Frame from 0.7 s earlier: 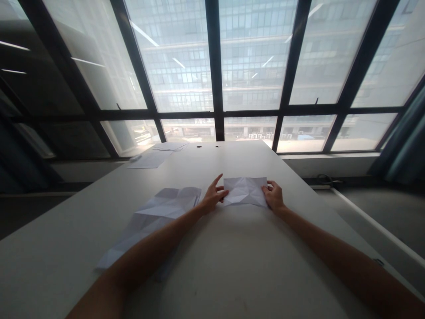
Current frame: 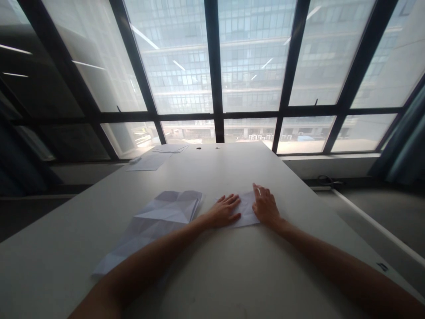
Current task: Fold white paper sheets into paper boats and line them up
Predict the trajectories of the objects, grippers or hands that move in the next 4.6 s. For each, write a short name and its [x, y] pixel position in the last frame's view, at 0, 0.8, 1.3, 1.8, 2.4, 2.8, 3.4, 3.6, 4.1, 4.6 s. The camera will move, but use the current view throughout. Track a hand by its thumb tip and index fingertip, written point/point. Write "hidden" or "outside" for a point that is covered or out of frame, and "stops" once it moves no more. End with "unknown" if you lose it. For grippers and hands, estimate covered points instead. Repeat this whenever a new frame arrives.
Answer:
right hand: [256, 201]/[253, 185] [239, 211]/[241, 196] unknown

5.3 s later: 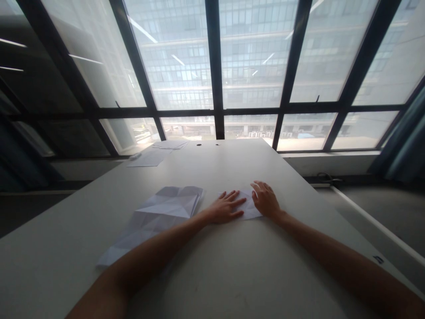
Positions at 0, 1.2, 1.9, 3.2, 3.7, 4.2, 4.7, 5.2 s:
left hand: [244, 214]/[247, 199] [239, 206]/[240, 193] [235, 193]/[234, 197] [243, 207]/[245, 193] [240, 206]/[238, 192] [239, 206]/[237, 192] [241, 208]/[245, 194] [241, 209]/[239, 193]
right hand: [253, 193]/[250, 185] [247, 204]/[244, 192] [250, 194]/[250, 197] [242, 204]/[240, 193] [245, 203]/[247, 191] [253, 197]/[256, 186] [241, 205]/[239, 192] [247, 201]/[247, 189]

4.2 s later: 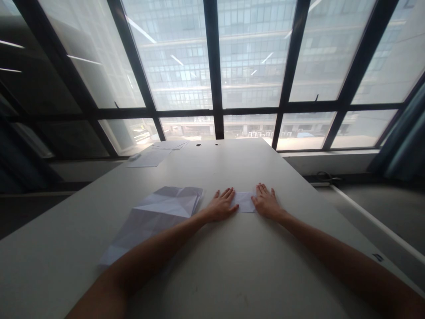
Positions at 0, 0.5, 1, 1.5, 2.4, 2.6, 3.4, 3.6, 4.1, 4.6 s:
left hand: [239, 206]/[237, 191] [241, 207]/[245, 193] [241, 208]/[239, 192] [240, 207]/[237, 190] [237, 203]/[237, 191] [240, 209]/[242, 193] [231, 189]/[234, 186] [229, 188]/[230, 183] [233, 204]/[243, 197] [235, 202]/[241, 201]
right hand: [253, 196]/[256, 185] [241, 204]/[239, 191] [247, 200]/[247, 189] [254, 190]/[254, 178] [242, 202]/[242, 191] [245, 201]/[245, 190] [246, 197]/[245, 200] [250, 191]/[251, 199] [259, 190]/[259, 182] [246, 206]/[238, 202]

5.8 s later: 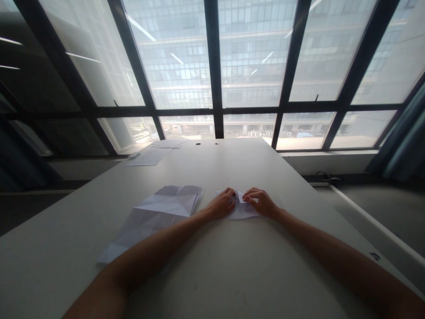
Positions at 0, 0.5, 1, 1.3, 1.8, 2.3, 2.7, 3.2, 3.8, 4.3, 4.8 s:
right hand: [246, 198]/[244, 202] [244, 203]/[239, 198] [252, 196]/[247, 186] [252, 193]/[249, 184] [252, 195]/[245, 188] [246, 202]/[237, 200] [244, 203]/[238, 204] [244, 202]/[251, 209] [244, 200]/[248, 206] [253, 196]/[243, 187] [254, 199]/[242, 195]

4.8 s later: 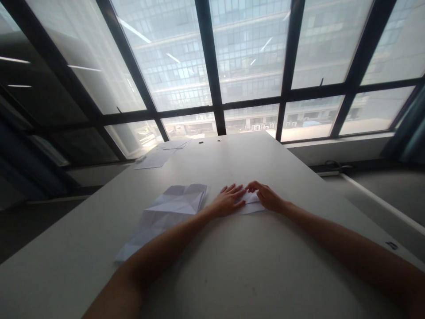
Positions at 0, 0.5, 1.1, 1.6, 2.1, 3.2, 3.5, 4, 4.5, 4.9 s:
left hand: [246, 202]/[248, 189] [246, 203]/[248, 189] [234, 191]/[231, 180] [247, 202]/[253, 193] [247, 203]/[252, 194] [246, 203]/[251, 192] [245, 202]/[253, 194] [246, 204]/[252, 194] stops
right hand: [259, 193]/[247, 190] [253, 197]/[244, 200] [250, 197]/[244, 196] [250, 197]/[243, 195] [250, 194]/[247, 195] [252, 194]/[246, 187] stops

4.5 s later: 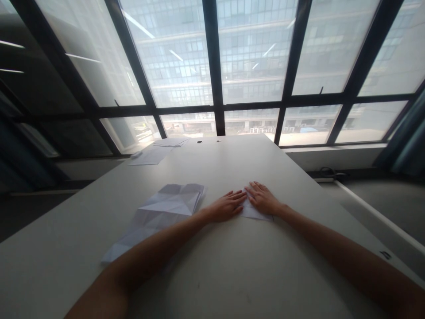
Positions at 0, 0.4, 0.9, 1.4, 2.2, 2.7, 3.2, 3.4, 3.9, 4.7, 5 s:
creased white paper sheet: [248, 206] [247, 206] [248, 206] [249, 206] [246, 202] [250, 202] [248, 199] [253, 206] [248, 198] [243, 194] [243, 193]
left hand: [244, 208]/[251, 198] [244, 210]/[251, 198] [245, 215]/[251, 197] [241, 211]/[251, 207] [238, 198]/[234, 185] [245, 212]/[253, 199] [245, 215]/[251, 199] [246, 220]/[254, 203] [247, 215]/[251, 198] [241, 203]/[242, 195] [238, 195]/[239, 197]
right hand: [249, 197]/[245, 188] [249, 197]/[245, 188] [248, 199]/[242, 189] [252, 199]/[244, 189] [255, 197]/[246, 188] [255, 196]/[246, 185] [254, 194]/[248, 194] [253, 186]/[248, 189] [257, 188]/[252, 187] [248, 202]/[246, 196] [252, 193]/[249, 194]

